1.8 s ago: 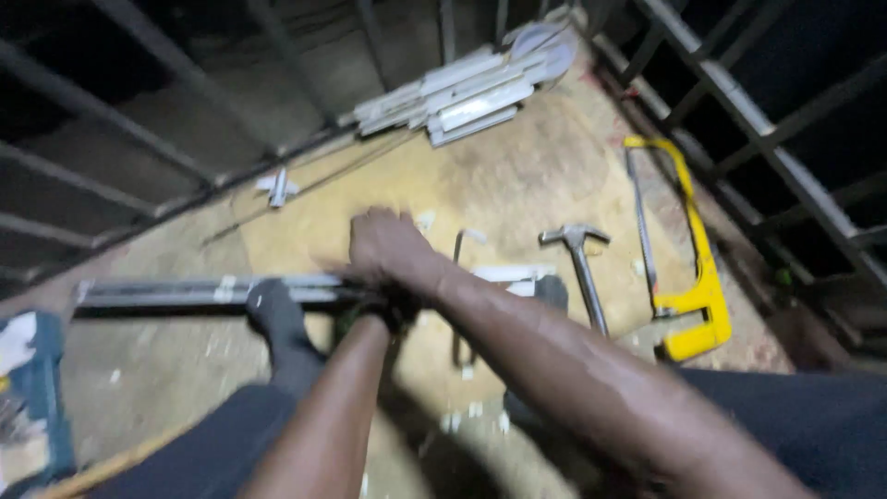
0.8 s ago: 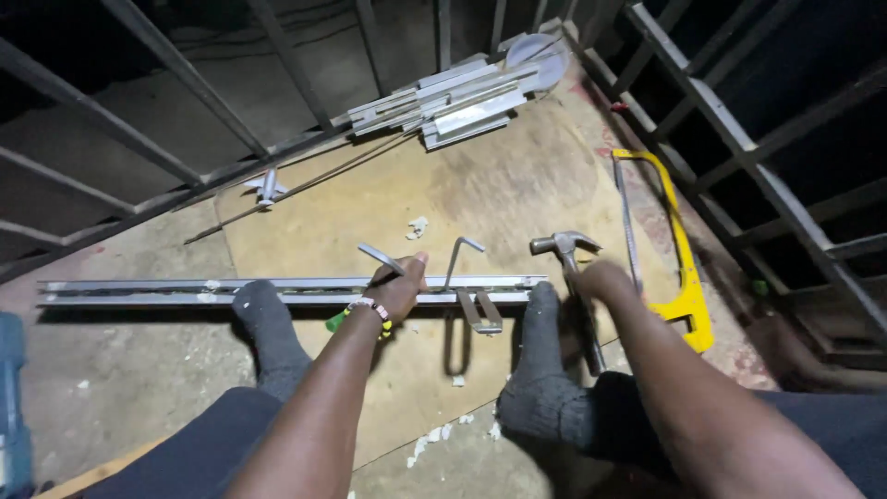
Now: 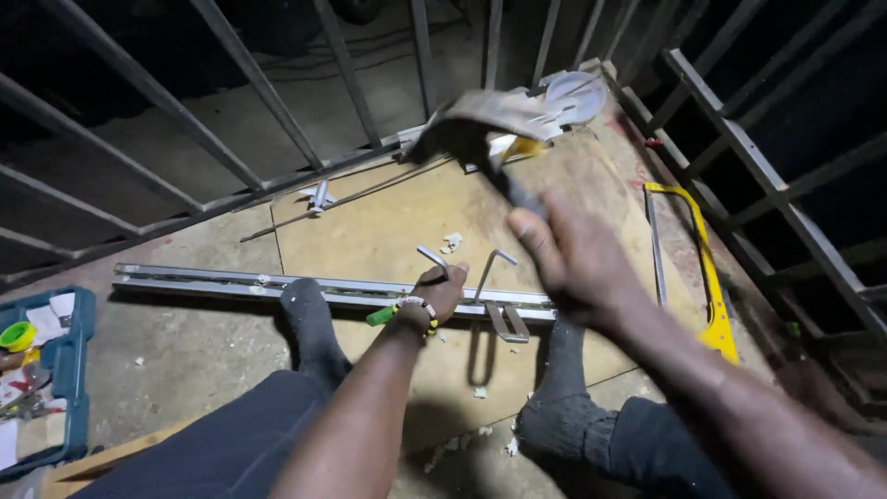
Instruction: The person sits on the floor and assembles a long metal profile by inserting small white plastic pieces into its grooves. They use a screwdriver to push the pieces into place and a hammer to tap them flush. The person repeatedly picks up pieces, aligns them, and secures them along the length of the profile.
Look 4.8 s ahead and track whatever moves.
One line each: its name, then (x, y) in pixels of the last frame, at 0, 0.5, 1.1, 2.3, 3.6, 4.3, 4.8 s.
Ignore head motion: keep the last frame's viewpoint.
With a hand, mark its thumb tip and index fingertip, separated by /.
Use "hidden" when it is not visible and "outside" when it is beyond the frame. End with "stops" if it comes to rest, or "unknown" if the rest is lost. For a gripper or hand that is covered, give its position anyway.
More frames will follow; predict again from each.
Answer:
claw hammer: (502, 180) (504, 249) (503, 254) (578, 314) stops
thick metal hex key: (438, 261) (451, 256) (444, 249) hidden (439, 323) hidden hidden
thin metal hex key: (489, 268) (489, 268) (489, 268) (471, 296) (478, 282) hidden hidden
left hand: (468, 262)/(462, 285) (467, 292)/(466, 281) (467, 266)/(463, 283) (434, 295)/(424, 290) (436, 353)/(433, 357) (429, 323)/(425, 329) (432, 337)/(426, 333)
right hand: (517, 216)/(538, 223) (511, 272)/(538, 276) (512, 277)/(541, 290) (467, 269)/(474, 268) (472, 281)/(482, 272) (576, 309)/(580, 313) (542, 324)/(543, 332)

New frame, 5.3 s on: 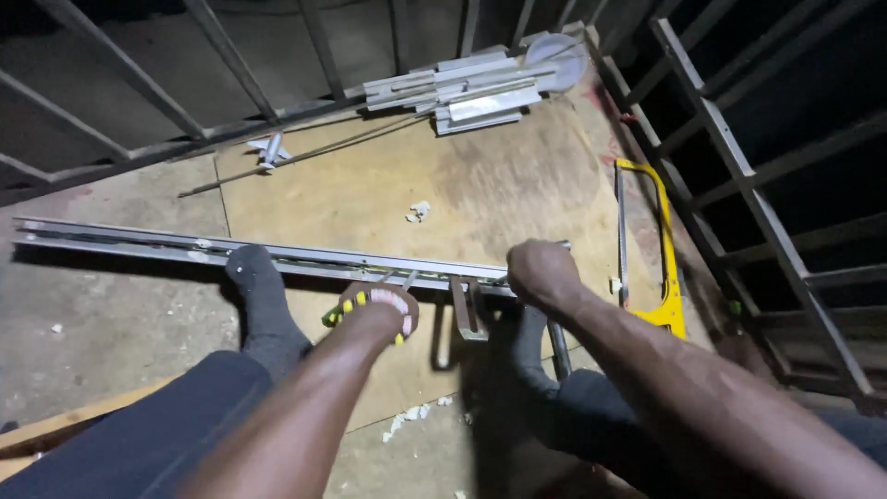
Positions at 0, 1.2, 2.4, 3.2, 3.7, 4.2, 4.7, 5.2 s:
thick metal hex key: (409, 281) hidden (406, 245) (411, 239) (409, 223) (414, 225) (403, 233) (394, 228)
thin metal hex key: hidden hidden (497, 298) (501, 293) (495, 280) (504, 287) stops
left hand: (392, 317)/(387, 313) (385, 266)/(381, 277) (421, 179)/(410, 181) (430, 163)/(416, 167) (414, 180)/(405, 187) (413, 185)/(398, 193) (409, 159)/(398, 166) (398, 159)/(385, 168)
right hand: (517, 268)/(526, 271) (519, 284)/(526, 285) (499, 315)/(497, 318) (496, 317)/(496, 316) (474, 342)/(480, 333) (485, 343)/(493, 331) (503, 308)/(500, 322) (502, 296)/(510, 308)

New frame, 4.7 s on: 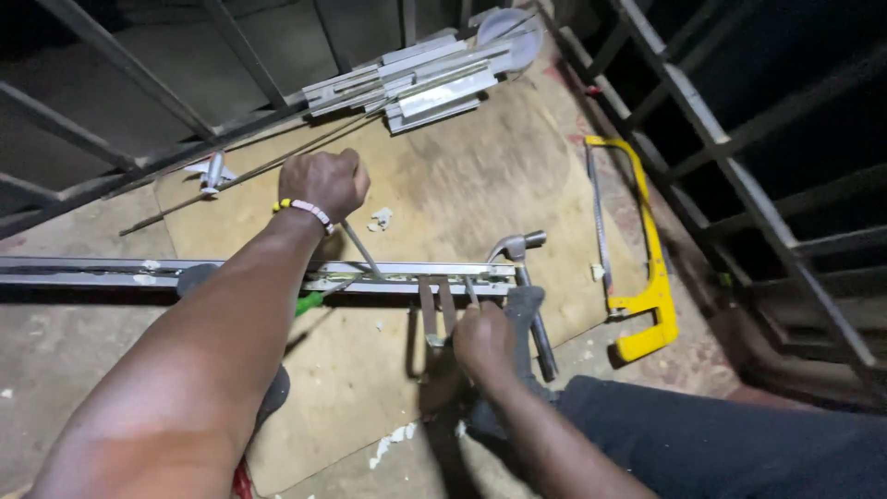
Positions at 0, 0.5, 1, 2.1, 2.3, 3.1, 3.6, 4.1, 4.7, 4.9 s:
thin metal hex key: (471, 292) (472, 287) (502, 272) (495, 308) (485, 310) (492, 292) (489, 298) hidden hidden hidden
left hand: (352, 167)/(342, 176) (340, 169)/(329, 179) (333, 174)/(320, 185) (356, 160)/(340, 169) (348, 166)/(336, 177) (356, 152)/(347, 162) (337, 181)/(326, 187) (348, 171)/(341, 180) (353, 174)/(345, 180) (366, 175)/(353, 179)
right hand: (472, 309)/(473, 323) (474, 295)/(485, 305) (556, 310)/(550, 300) (488, 343)/(501, 322) (479, 342)/(493, 322) (491, 322)/(496, 308) (495, 315)/(493, 310) (430, 262)/(439, 268) (438, 265)/(443, 267) (420, 258)/(424, 266)

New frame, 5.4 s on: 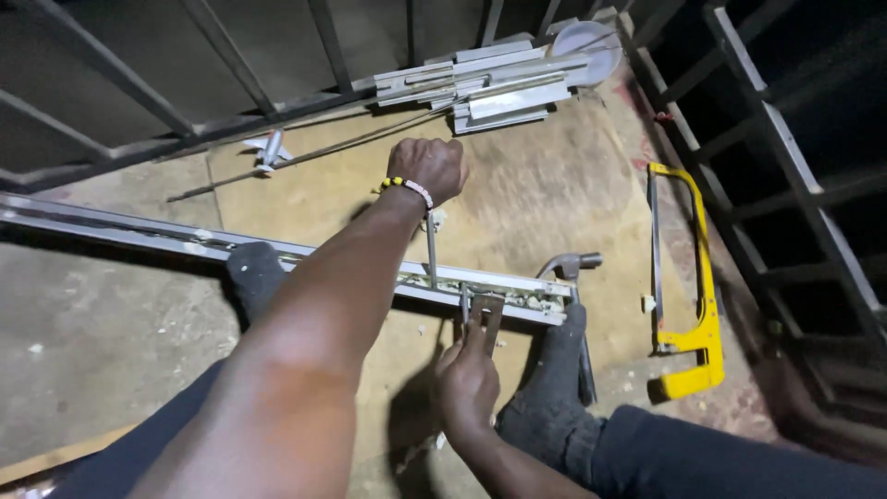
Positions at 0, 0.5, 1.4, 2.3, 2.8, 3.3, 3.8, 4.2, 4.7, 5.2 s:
long aluminium profile: (284, 259) (284, 259) (284, 259) (284, 259) (284, 259) (284, 259) (284, 259) (284, 259) (319, 241) (318, 241)
thick metal hex key: (431, 245) (421, 248) (413, 270) hidden hidden hidden (534, 286) (533, 282) (533, 277) (532, 271)
thin metal hex key: (464, 310) (467, 305) (482, 296) (546, 289) (535, 298) (526, 306) (548, 335) (537, 308) (540, 320) (555, 286)
left hand: (460, 164)/(443, 162) (430, 169)/(414, 174) (402, 256)/(384, 243) (483, 274)/(474, 274) (492, 273)/(483, 281) (518, 249)/(507, 252) (516, 268)/(497, 254) (485, 268)/(471, 272) (496, 286)/(454, 284) (497, 245)/(484, 245)
right hand: (458, 348)/(471, 326) (460, 337)/(474, 301) (487, 306)/(496, 311) (572, 302)/(583, 308) (548, 303)/(550, 306) (530, 313)/(530, 319) (523, 368)/(544, 338) (540, 321)/(535, 327) (517, 355)/(536, 329) (553, 326)/(556, 328)

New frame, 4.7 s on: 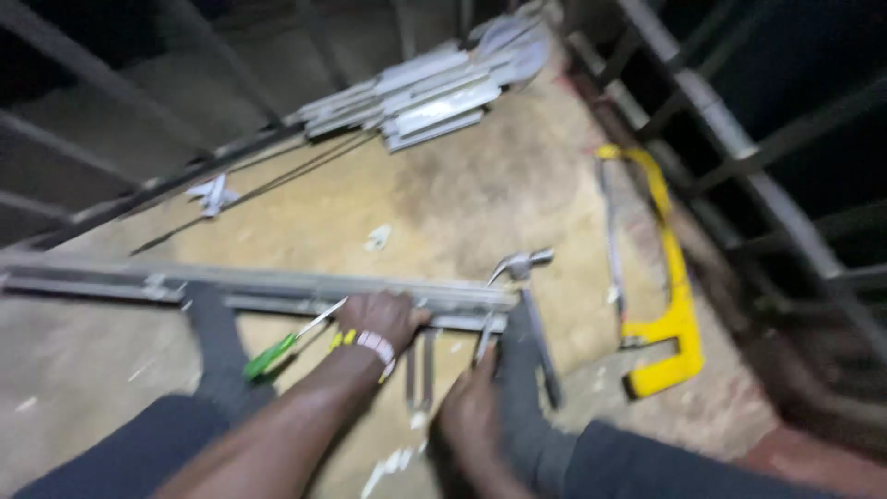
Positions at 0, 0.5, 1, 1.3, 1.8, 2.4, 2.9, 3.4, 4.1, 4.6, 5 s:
long aluminium profile: (249, 291) (249, 289) (249, 283) (251, 276) (258, 275) (255, 270) (257, 279) (257, 270) (250, 266) (263, 273) (254, 275)
green-handled screwdriver: (291, 341) (291, 341) (291, 341) (291, 341) (291, 341) (291, 341) (291, 341) (291, 341) (343, 197) (389, 183) (389, 183)
thick metal hex key: (455, 300) (453, 294) (444, 287) (436, 284) (468, 284) hidden hidden (365, 256) (365, 256) (383, 274) (375, 280)
thin metal hex key: (484, 340) (492, 304) hidden hidden hidden hidden (498, 265) (462, 267) (471, 260) (476, 270) (471, 277)
left hand: (432, 312)/(399, 313) (428, 270)/(420, 271) (413, 262)/(411, 264) (430, 276)/(409, 274) (466, 305)/(461, 316) (455, 291)/(446, 296) (451, 299)/(449, 311) (367, 260)/(370, 254) (352, 208)/(358, 206) (393, 287)/(384, 270) (359, 268)/(361, 264)
right hand: (464, 379)/(481, 350) (492, 346)/(501, 346) (504, 308)/(510, 306) (505, 312)/(517, 290) (500, 258)/(509, 251) (486, 256)/(493, 262) (499, 256)/(502, 236) (495, 261)/(502, 264) (496, 244)/(506, 256) (503, 267)/(502, 263) (501, 279)/(503, 281)

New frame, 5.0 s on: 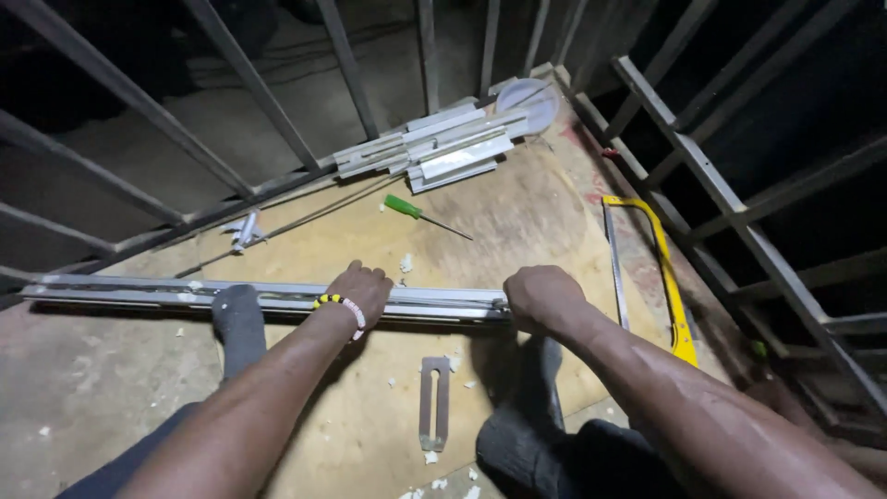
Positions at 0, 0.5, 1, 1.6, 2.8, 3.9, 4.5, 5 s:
thick metal hex key: (405, 304) (433, 312) (438, 305) (466, 315) (455, 351) (452, 344) (448, 343) (453, 353)
left hand: (380, 293)/(381, 290) (395, 315)/(390, 321) (437, 307)/(434, 327) (475, 348)/(468, 344) (455, 363)/(444, 372) (457, 361)/(445, 370) (453, 364)/(440, 369) (459, 371)/(446, 378)
right hand: (522, 305)/(522, 308) (515, 330)/(518, 324) (510, 304)/(512, 303) (508, 288)/(516, 285) (497, 296)/(497, 292) (490, 292)/(490, 287) (492, 296)/(497, 286) (490, 308)/(493, 303)

